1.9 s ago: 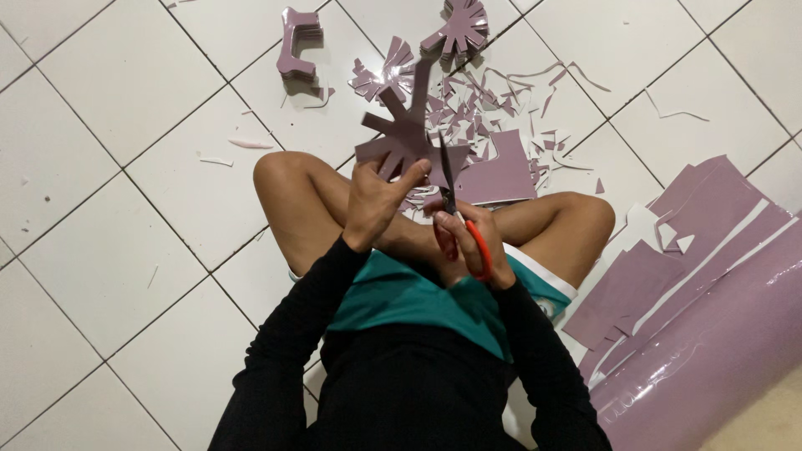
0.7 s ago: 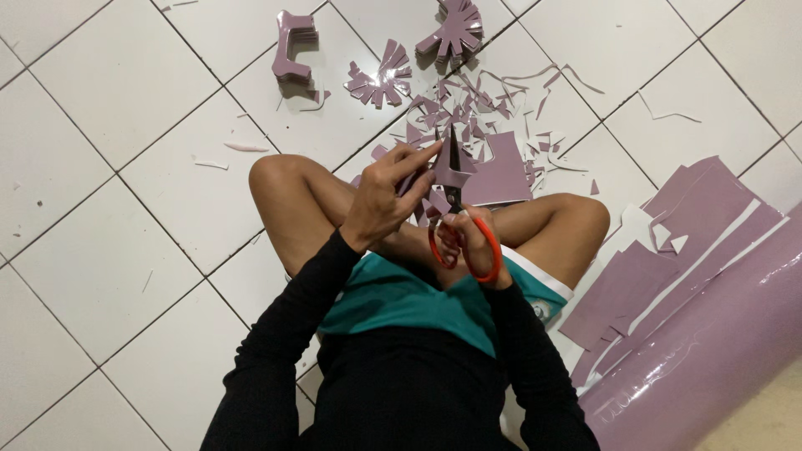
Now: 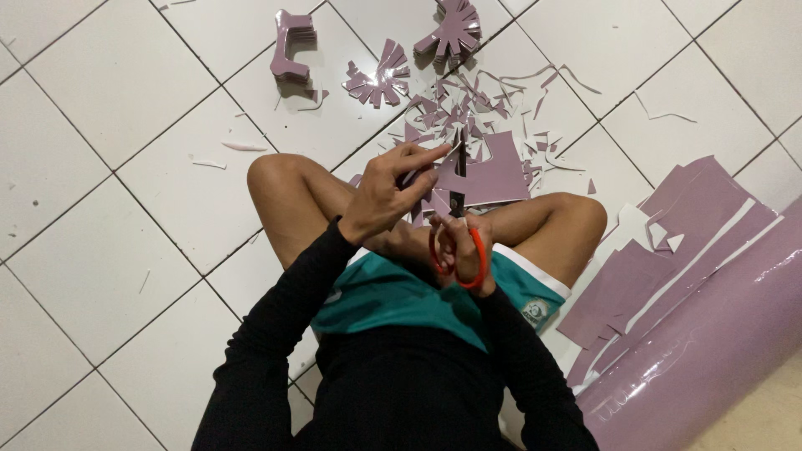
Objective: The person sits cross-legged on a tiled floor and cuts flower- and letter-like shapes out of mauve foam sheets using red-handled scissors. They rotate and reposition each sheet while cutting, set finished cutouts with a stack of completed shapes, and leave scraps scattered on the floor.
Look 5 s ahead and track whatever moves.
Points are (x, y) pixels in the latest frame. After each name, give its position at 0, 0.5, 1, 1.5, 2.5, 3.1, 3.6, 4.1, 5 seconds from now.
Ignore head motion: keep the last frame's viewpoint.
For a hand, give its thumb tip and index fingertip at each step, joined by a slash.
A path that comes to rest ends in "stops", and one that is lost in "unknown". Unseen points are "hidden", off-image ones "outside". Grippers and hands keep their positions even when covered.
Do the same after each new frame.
red-handled scissors: (457, 208) (458, 205) (472, 225) (496, 211) (496, 205) (551, 199) (544, 202) (530, 199) (523, 192)
mauve flower-shaped foam cutout: (444, 178) (445, 175) (407, 181) (416, 173) (449, 30) (454, 22) stops
mauve foam sheet piece: (495, 174) (495, 174) (495, 174) (495, 174) (495, 174) (495, 174) (495, 174) (495, 174) (476, 173)
left hand: (433, 175)/(446, 144) (434, 177)/(446, 147) (406, 182)/(430, 169) (409, 165)/(407, 158) (433, 52)/(434, 32) (482, 157)/(482, 140) (464, 278)/(477, 269) (360, 402)/(357, 401) (472, 184)/(467, 170)
right hand: (449, 215)/(435, 229) (451, 205)/(444, 237) (460, 237)/(459, 228) (480, 212)/(478, 222) (491, 198)/(478, 210) (547, 188)/(544, 177) (539, 187)/(531, 179) (522, 180)/(514, 180) (512, 177)/(508, 173)

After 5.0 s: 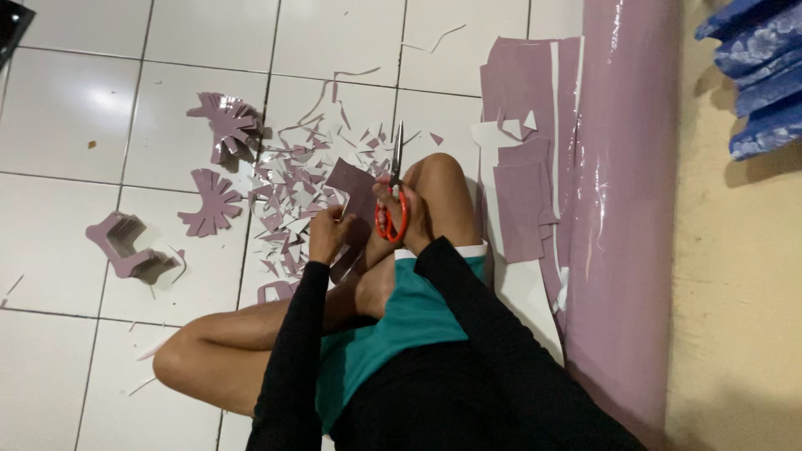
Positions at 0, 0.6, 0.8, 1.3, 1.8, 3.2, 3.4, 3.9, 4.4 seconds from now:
red-handled scissors: (395, 185) (372, 255) (369, 240) (376, 239) (390, 206) (366, 255) (366, 258) (366, 252) (368, 248)
mauve foam sheet piece: (353, 200) (263, 196) (278, 198) (295, 200) (323, 225) (268, 188) (268, 190) (294, 205) (289, 206)
left hand: (361, 208)/(350, 201) (282, 214)/(284, 220) (300, 218)/(302, 230) (321, 226)/(326, 240) (349, 258)/(349, 248) (290, 236)/(279, 217) (280, 232)/(269, 216) (295, 238)/(290, 217) (293, 235)/(291, 227)
right hand: (374, 184)/(373, 180) (366, 262)/(359, 264) (359, 245)/(351, 246) (372, 243)/(366, 257) (370, 225)/(371, 203) (354, 266)/(362, 269) (357, 267)/(364, 272) (360, 261)/(368, 273) (364, 257)/(375, 272)

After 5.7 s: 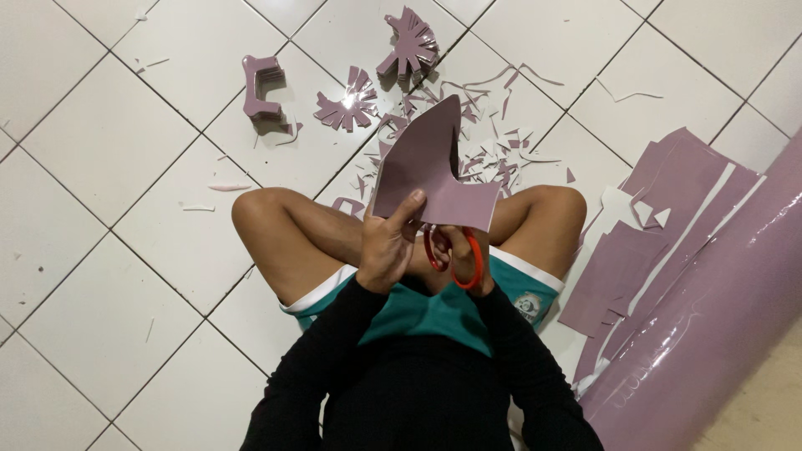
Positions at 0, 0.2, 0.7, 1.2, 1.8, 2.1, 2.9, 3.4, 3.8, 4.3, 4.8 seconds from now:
red-handled scissors: (456, 233) (460, 242) (471, 258) (467, 266) (461, 221) (440, 235) (437, 227) (444, 224) (448, 230) (450, 215) (454, 205)
mauve foam sheet piece: (426, 169) (423, 187) (437, 210) (437, 213) (368, 86) (372, 99) (401, 115) (417, 139) (423, 147) (410, 155) (426, 181)
left hand: (416, 195)/(406, 168) (395, 176)/(374, 126) (433, 188)/(422, 130) (434, 189)/(423, 134) (369, 136)/(353, 129) (391, 154)/(389, 128) (403, 178)/(384, 129) (420, 197)/(408, 158) (404, 155)/(350, 81) (389, 157)/(382, 134) (407, 195)/(391, 181)
right hand: (445, 223)/(440, 243) (452, 235)/(457, 258) (461, 230)/(454, 251) (454, 234)/(445, 259) (453, 222)/(438, 231) (430, 234)/(421, 235) (424, 227)/(418, 242) (428, 226)/(438, 246) (436, 235)/(446, 254) (450, 226)/(434, 236) (451, 211)/(440, 227)

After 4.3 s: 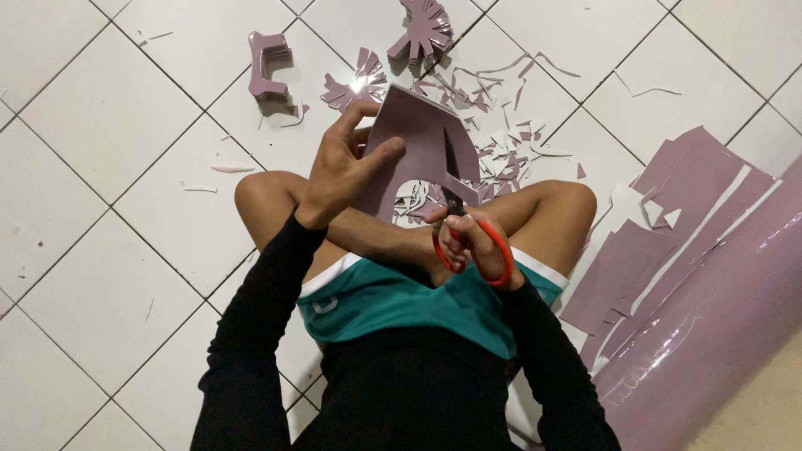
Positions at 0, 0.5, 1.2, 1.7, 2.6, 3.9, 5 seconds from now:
red-handled scissors: (457, 207) (461, 197) (493, 180) (449, 216) (441, 217) (451, 212) (458, 199)
mauve foam sheet piece: (420, 144) (435, 171) (431, 160) (399, 90) (416, 107) (419, 145) (422, 167)
left hand: (398, 145)/(391, 120) (414, 185)/(399, 170) (402, 153)/(387, 120) (401, 143)/(383, 102) (414, 166)/(398, 118) (370, 151)/(362, 128) (407, 189)/(395, 183)
right hand: (456, 218)/(439, 228) (457, 203)/(446, 219) (462, 187)/(470, 175) (441, 219)/(436, 212) (426, 219)/(426, 232) (446, 226)/(450, 244) (450, 202)/(441, 224)

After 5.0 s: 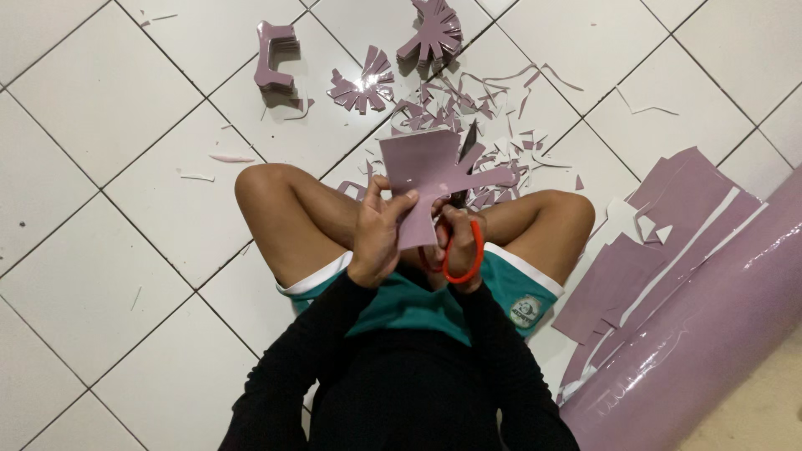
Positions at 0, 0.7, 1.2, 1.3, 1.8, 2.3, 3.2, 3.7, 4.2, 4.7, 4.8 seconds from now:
red-handled scissors: (459, 203) (441, 213) (441, 211) (441, 213) (455, 215) (430, 232) (437, 229) (436, 225) (444, 219) (455, 223) (457, 224)
mauve foam sheet piece: (426, 169) (373, 145) (377, 154) (377, 156) (379, 147) (403, 128) (422, 157) (411, 161) (413, 163) (419, 180) (421, 181)
left hand: (410, 190)/(398, 183) (398, 164)/(404, 181) (401, 177)/(411, 183) (400, 179)/(410, 189) (390, 183)/(370, 177) (393, 171)/(381, 133) (406, 190)/(398, 158) (404, 190)/(394, 181) (388, 172)/(382, 153) (408, 211)/(400, 195) (411, 210)/(411, 202)
right hand: (450, 206)/(440, 227) (429, 214)/(420, 204) (433, 213)/(422, 229) (433, 217)/(422, 229) (445, 216)/(434, 231) (417, 236)/(412, 225) (423, 234)/(418, 242) (432, 235)/(436, 261) (439, 232)/(420, 233) (445, 219)/(431, 236) (447, 222)/(434, 229)

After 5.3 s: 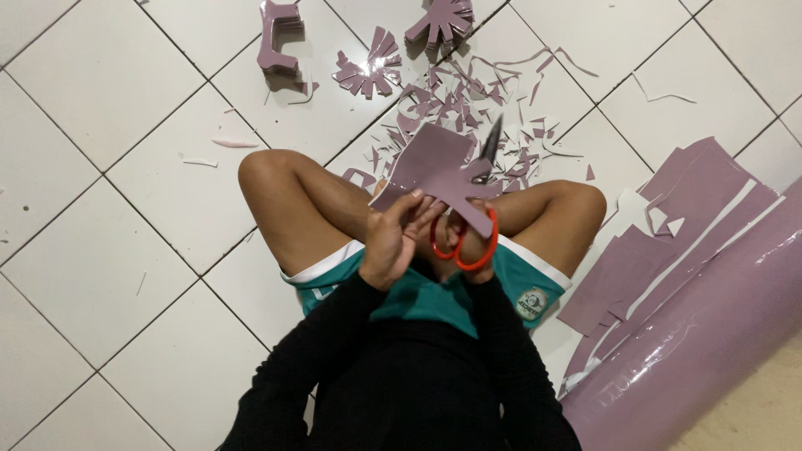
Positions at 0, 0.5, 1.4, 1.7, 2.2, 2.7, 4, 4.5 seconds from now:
red-handled scissors: (476, 194) (502, 174) (443, 204) (444, 203) (445, 213) (445, 207) (459, 201) (451, 209)
mauve foam sheet piece: (434, 169) (455, 128) (445, 106) (448, 108) (441, 115) (456, 144) (408, 150) (399, 150)
left hand: (414, 192)/(423, 189) (412, 164)/(397, 136) (421, 150)/(411, 114) (424, 155)/(413, 117) (400, 117)/(389, 51) (426, 153)/(437, 121) (405, 155)/(411, 161) (398, 166)/(394, 179)
right hand: (469, 196)/(450, 211) (465, 170)/(475, 158) (434, 206)/(421, 199) (435, 206)/(424, 209) (429, 212)/(428, 214) (435, 211)/(433, 231) (446, 208)/(434, 213) (438, 216)/(428, 213)

